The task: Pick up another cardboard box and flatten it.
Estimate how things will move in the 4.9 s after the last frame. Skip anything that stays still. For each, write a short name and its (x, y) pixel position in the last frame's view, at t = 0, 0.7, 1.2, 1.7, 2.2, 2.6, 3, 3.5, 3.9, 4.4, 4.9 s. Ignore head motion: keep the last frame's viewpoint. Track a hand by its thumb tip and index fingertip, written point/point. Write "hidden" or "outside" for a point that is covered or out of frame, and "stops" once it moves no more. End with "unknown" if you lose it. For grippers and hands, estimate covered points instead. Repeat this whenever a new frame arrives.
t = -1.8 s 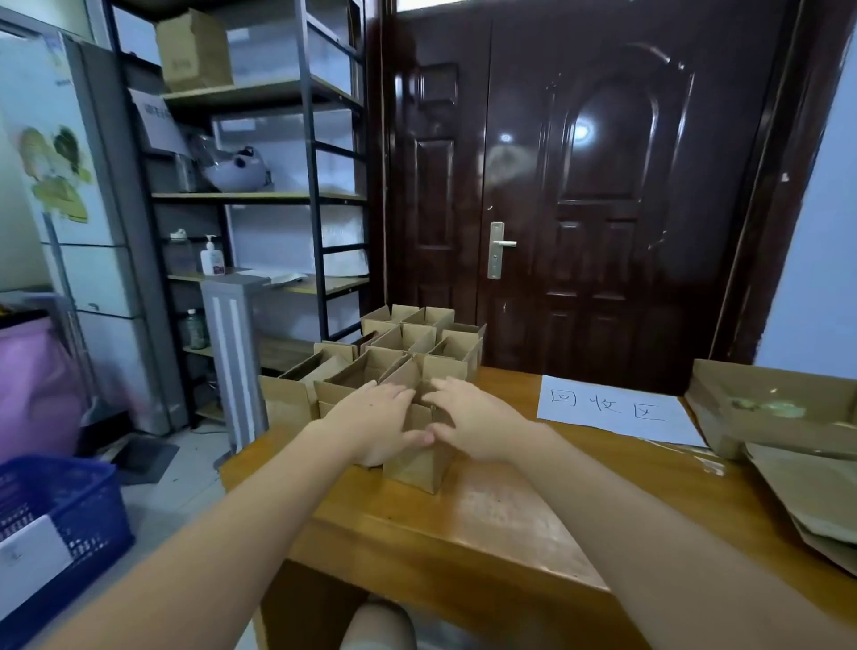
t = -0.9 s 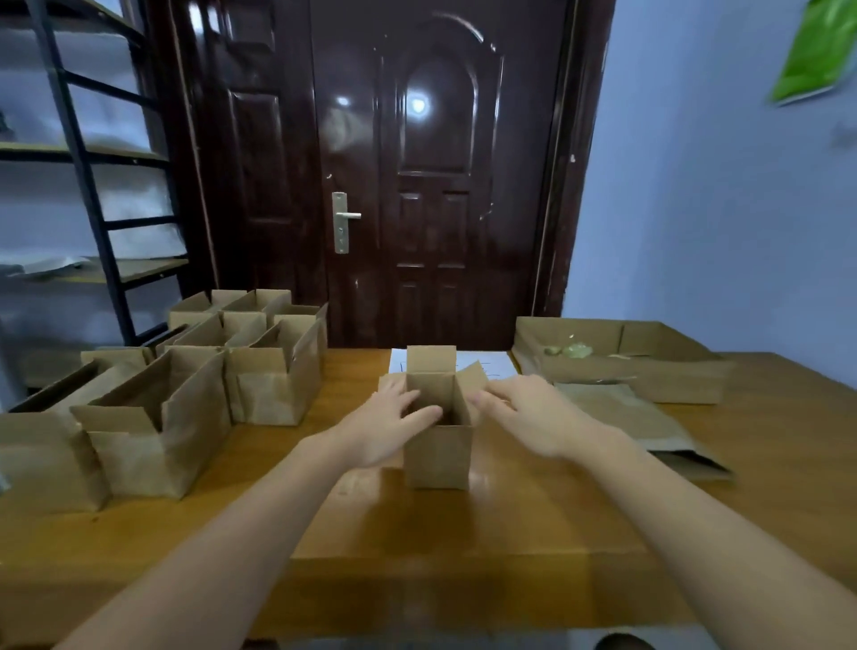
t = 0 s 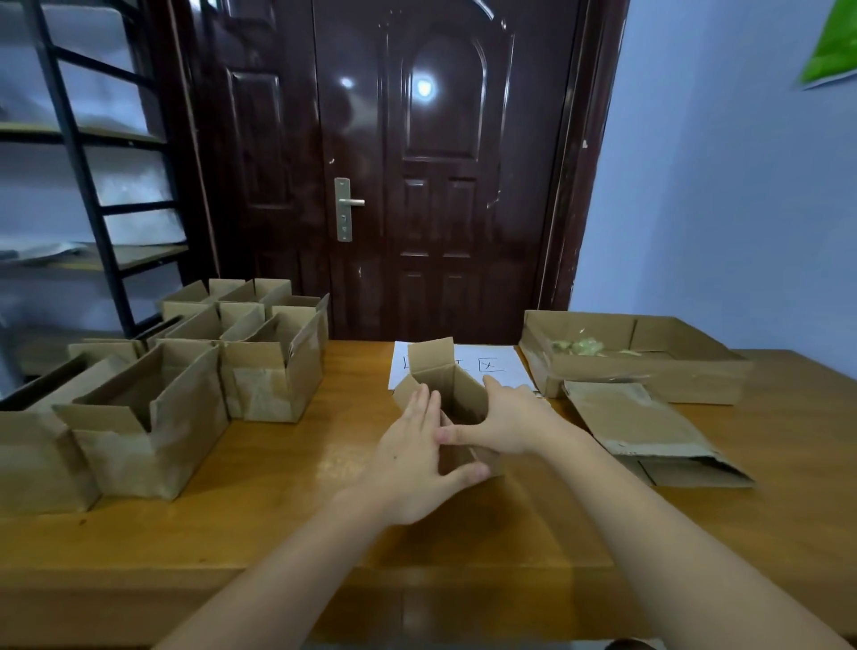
small brown cardboard box: (449, 409) (447, 429) (450, 413) (453, 400) (456, 398) (449, 370) (455, 378) (458, 418) (447, 432) stops
left hand: (489, 461)/(438, 386) (458, 417)/(430, 371) (472, 398)/(427, 362) (414, 391)/(370, 350) (430, 442)/(400, 365) (420, 399)/(393, 345) (438, 369)/(407, 328) (438, 407)/(422, 362) (427, 435)/(428, 395) (435, 426)/(428, 404) (432, 438)/(428, 400)
right hand: (432, 429)/(481, 380) (446, 449)/(460, 373) (464, 427)/(472, 369) (498, 407)/(545, 361) (479, 446)/(513, 371) (478, 410)/(492, 353) (479, 417)/(506, 330) (484, 403)/(487, 356) (458, 424)/(459, 376) (436, 443)/(427, 395) (439, 444)/(432, 392)

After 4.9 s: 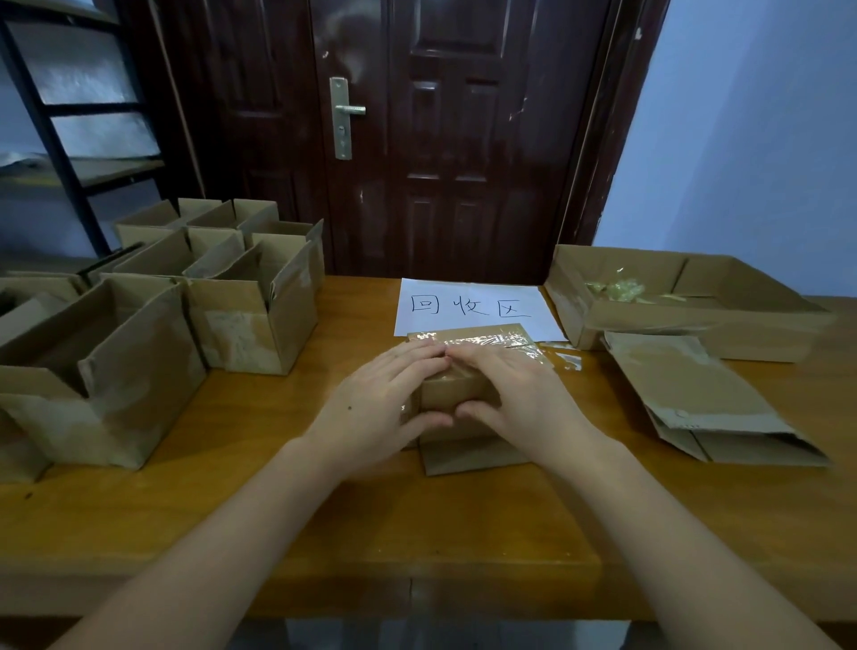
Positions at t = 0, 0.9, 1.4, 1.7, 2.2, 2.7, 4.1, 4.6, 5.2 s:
left hand: (449, 406)/(444, 357) (450, 399)/(444, 358) (450, 387)/(443, 357) (448, 380)/(447, 357) (443, 428)/(452, 371) (465, 422)/(454, 390) (452, 394)/(448, 381) (447, 388)/(446, 383) (443, 418)/(437, 355)
right hand: (457, 410)/(450, 347) (458, 410)/(450, 354) (458, 412)/(450, 357) (457, 411)/(449, 354) (474, 411)/(460, 364) (487, 413)/(474, 404) (465, 407)/(450, 355) (457, 406)/(444, 348) (455, 405)/(446, 349)

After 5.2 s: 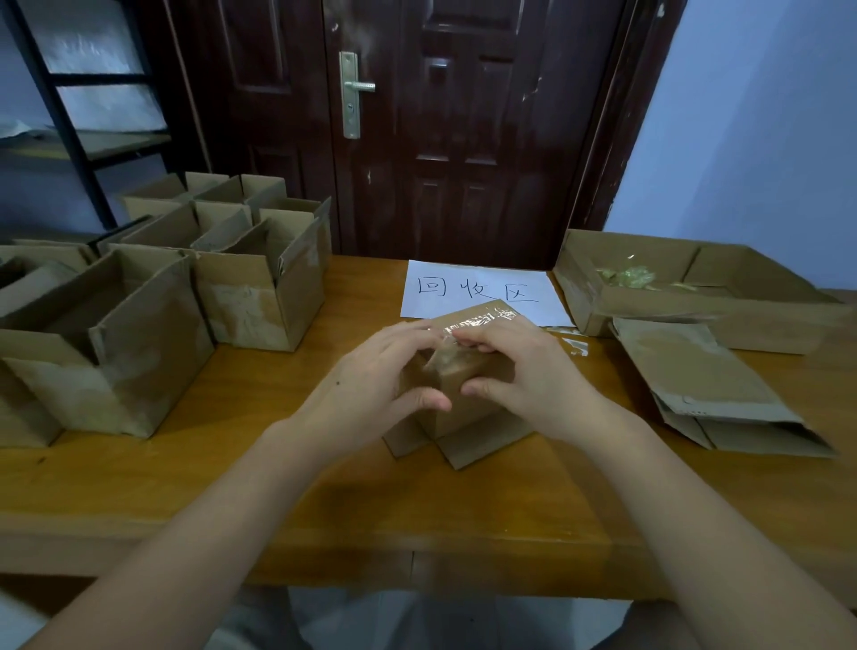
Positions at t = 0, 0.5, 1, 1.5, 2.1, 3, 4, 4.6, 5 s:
small brown cardboard box: (462, 382) (458, 376) (477, 380) stops
left hand: (449, 396)/(444, 335) (429, 373)/(441, 347) (474, 374)/(470, 356) (478, 398)/(474, 366) (492, 368)/(469, 371) (458, 369)/(468, 346) (467, 378)/(473, 363) (462, 395)/(476, 359) (464, 389)/(478, 370)
right hand: (461, 384)/(453, 328) (463, 398)/(455, 327) (477, 404)/(473, 354) (505, 406)/(490, 356) (507, 408)/(488, 358) (489, 383)/(495, 374) (486, 363)/(505, 362) (509, 395)/(493, 369) (496, 409)/(492, 366)

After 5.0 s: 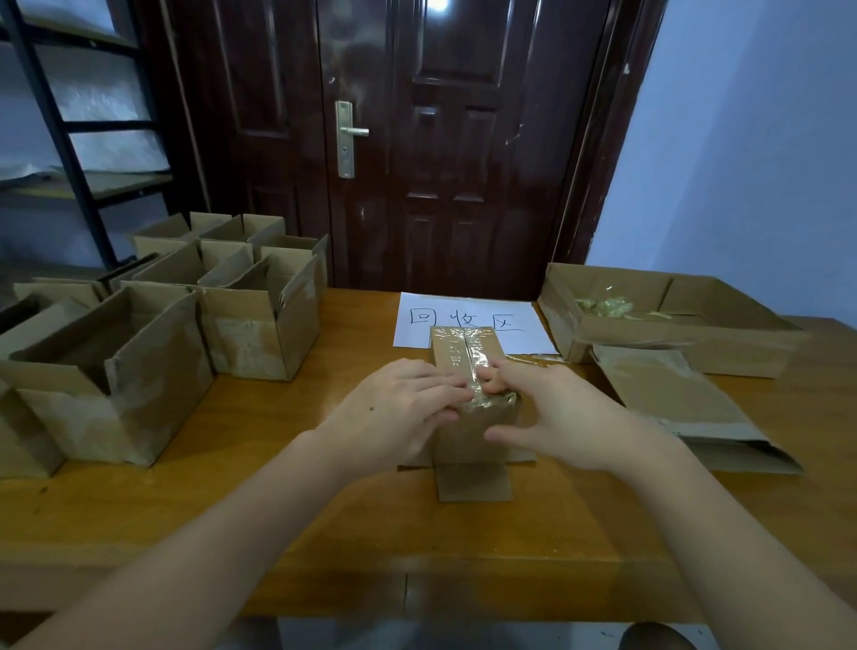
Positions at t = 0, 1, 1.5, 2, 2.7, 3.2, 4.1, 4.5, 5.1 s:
left hand: (454, 413)/(467, 396) (495, 424)/(485, 394) (500, 430)/(499, 388) (508, 415)/(496, 386) (514, 419)/(498, 386) (513, 411)/(502, 389) (520, 407)/(496, 393) (531, 426)/(502, 389) (520, 404)/(496, 392)
right hand: (483, 432)/(479, 391) (495, 450)/(493, 382) (497, 456)/(503, 374) (500, 450)/(497, 382) (503, 451)/(499, 378) (503, 451)/(502, 373) (498, 460)/(501, 376) (501, 462)/(503, 372) (493, 460)/(500, 371)

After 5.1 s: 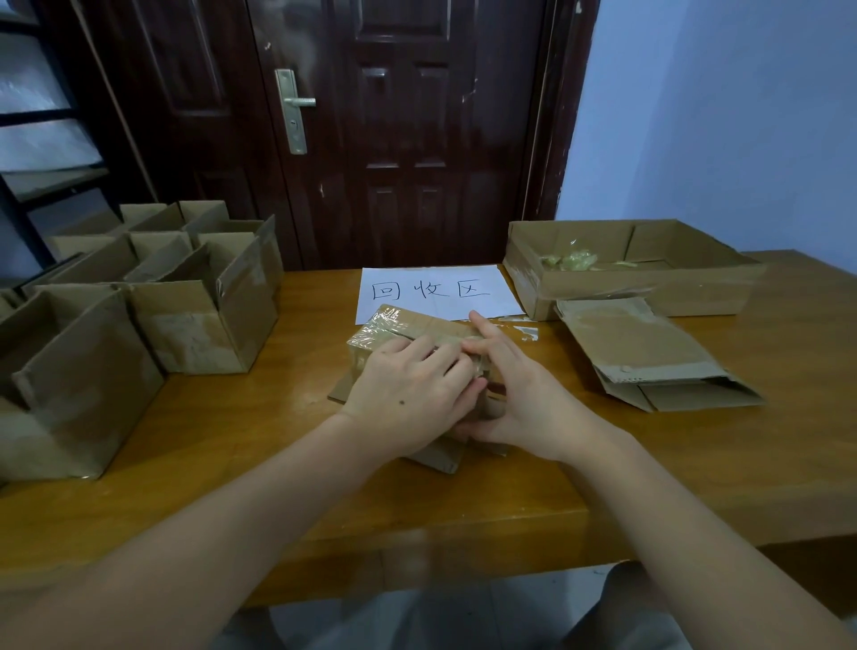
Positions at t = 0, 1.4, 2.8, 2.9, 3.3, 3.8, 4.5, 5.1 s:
left hand: (476, 368)/(453, 359) (468, 376)/(451, 357) (452, 406)/(429, 350) (452, 406)/(429, 352) (444, 407)/(427, 346) stops
right hand: (455, 428)/(455, 337) (456, 428)/(455, 332) (459, 365)/(460, 362) (462, 364)/(461, 363) (474, 376)/(464, 359) (469, 379)/(460, 350) (457, 388)/(455, 355) (459, 343)/(471, 354)

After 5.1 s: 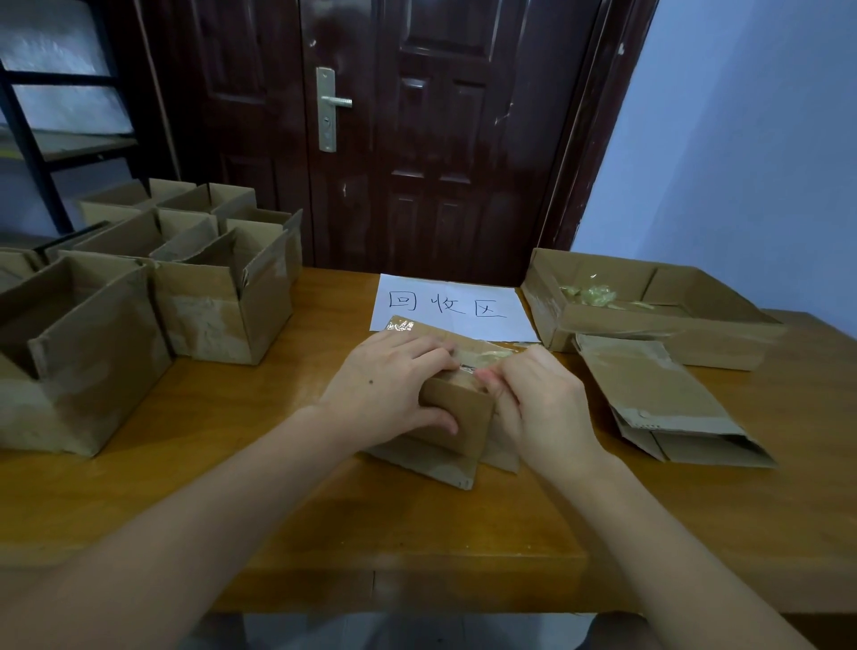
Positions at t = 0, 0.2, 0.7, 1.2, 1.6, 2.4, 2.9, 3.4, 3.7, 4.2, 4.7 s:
small brown cardboard box: (439, 401) (437, 398) (440, 400) (438, 398) (436, 398) (438, 397) (434, 397) (435, 397) (440, 398) (462, 404) (458, 414)
left hand: (458, 427)/(447, 366) (453, 426)/(448, 365) (452, 429)/(452, 367) (450, 426)/(447, 366) (458, 423)/(445, 353) (459, 419)/(453, 341) (460, 419)/(448, 342) (458, 425)/(445, 345) (451, 420)/(454, 340) (455, 418)/(433, 340) (471, 424)/(451, 336)
right hand: (484, 367)/(492, 379) (484, 369)/(481, 376) (485, 358)/(490, 352) (462, 362)/(472, 361) (453, 369)/(458, 365) (445, 372)/(462, 351) (454, 355)/(449, 355) (473, 368)/(454, 365) (483, 386)/(454, 360) (458, 391)/(477, 374) (425, 347)/(454, 355)

